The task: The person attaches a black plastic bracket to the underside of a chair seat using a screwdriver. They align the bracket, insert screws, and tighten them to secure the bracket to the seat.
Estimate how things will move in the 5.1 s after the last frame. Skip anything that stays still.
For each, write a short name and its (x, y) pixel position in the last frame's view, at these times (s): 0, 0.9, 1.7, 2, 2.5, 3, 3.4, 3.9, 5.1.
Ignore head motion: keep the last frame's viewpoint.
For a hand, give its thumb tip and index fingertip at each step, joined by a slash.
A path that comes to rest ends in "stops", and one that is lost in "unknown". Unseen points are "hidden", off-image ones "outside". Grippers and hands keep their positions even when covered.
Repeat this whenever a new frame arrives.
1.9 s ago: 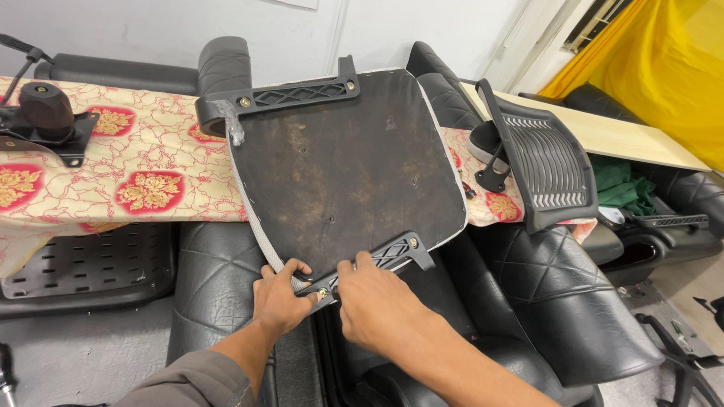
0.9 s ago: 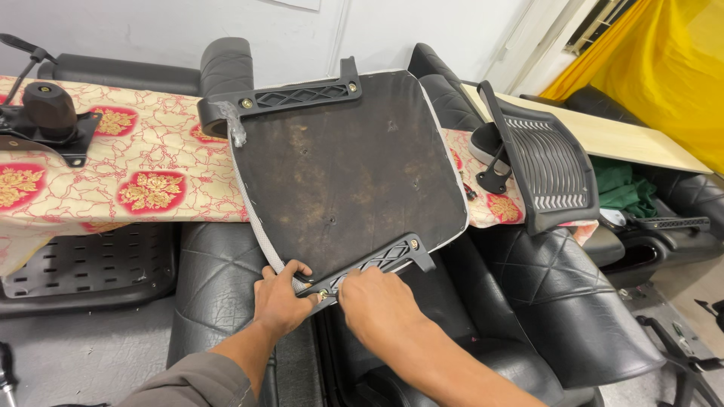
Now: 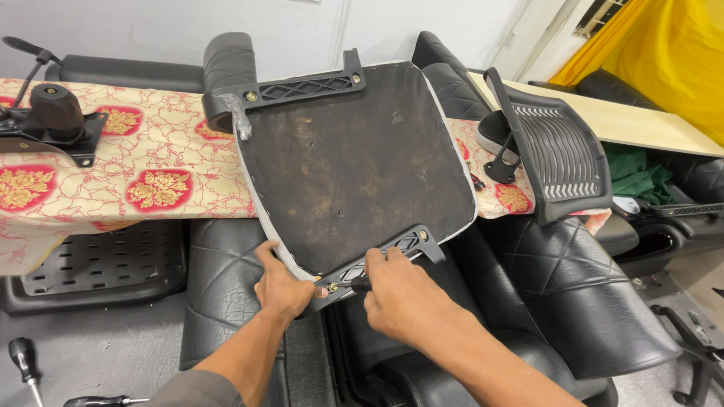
left hand: (324, 292)/(270, 250) (326, 300)/(285, 269) (324, 299)/(299, 273) (324, 302)/(293, 273) stops
right hand: (373, 294)/(378, 269) (364, 279)/(382, 270) (366, 300)/(377, 276) (349, 288)/(369, 283) (365, 292)/(372, 278) (361, 296)/(378, 293) (363, 310)/(386, 298) (376, 307)/(382, 312) (375, 277)/(392, 290)

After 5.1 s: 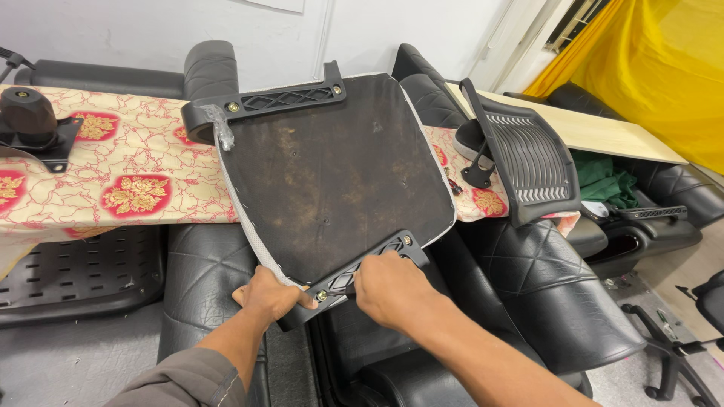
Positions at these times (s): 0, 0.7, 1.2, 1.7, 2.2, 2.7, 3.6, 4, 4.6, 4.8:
right hand: (360, 279)/(376, 292) (359, 287)/(367, 265) (352, 281)/(375, 288) (350, 306)/(352, 286) (345, 278)/(367, 280) (355, 280)/(369, 272) (346, 277)/(371, 280) (348, 283)/(369, 279) (345, 296)/(361, 282) (338, 288)/(362, 291)

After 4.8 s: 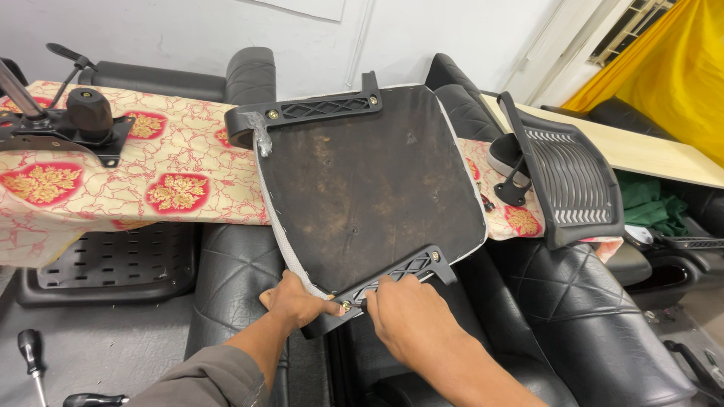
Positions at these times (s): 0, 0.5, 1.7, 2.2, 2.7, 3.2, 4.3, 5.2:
right hand: (365, 298)/(388, 303) (376, 304)/(394, 299) (384, 312)/(389, 299) (384, 314)/(390, 297) (374, 296)/(397, 307) (381, 306)/(388, 286) (382, 298)/(395, 284) (377, 301)/(395, 294)

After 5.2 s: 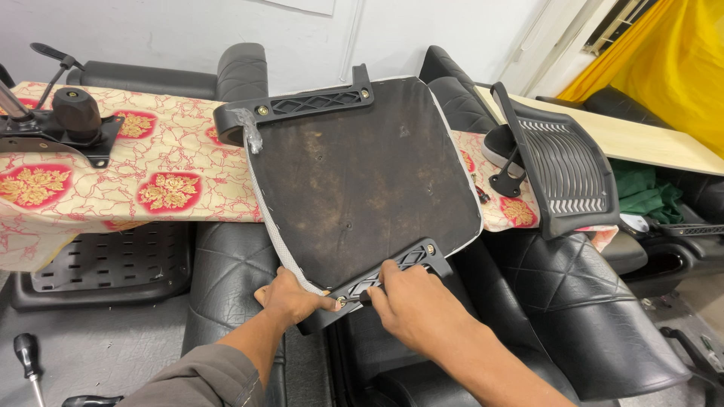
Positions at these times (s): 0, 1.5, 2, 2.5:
black-handled screwdriver: (365, 297) (390, 279) (421, 280) (461, 312)
left hand: (339, 308)/(293, 282) (336, 309)/(292, 276) (335, 302)/(291, 281) (316, 277)/(265, 277)
right hand: (372, 296)/(391, 289) (394, 276)/(405, 264) (427, 277)/(438, 265) (474, 268)/(468, 282)

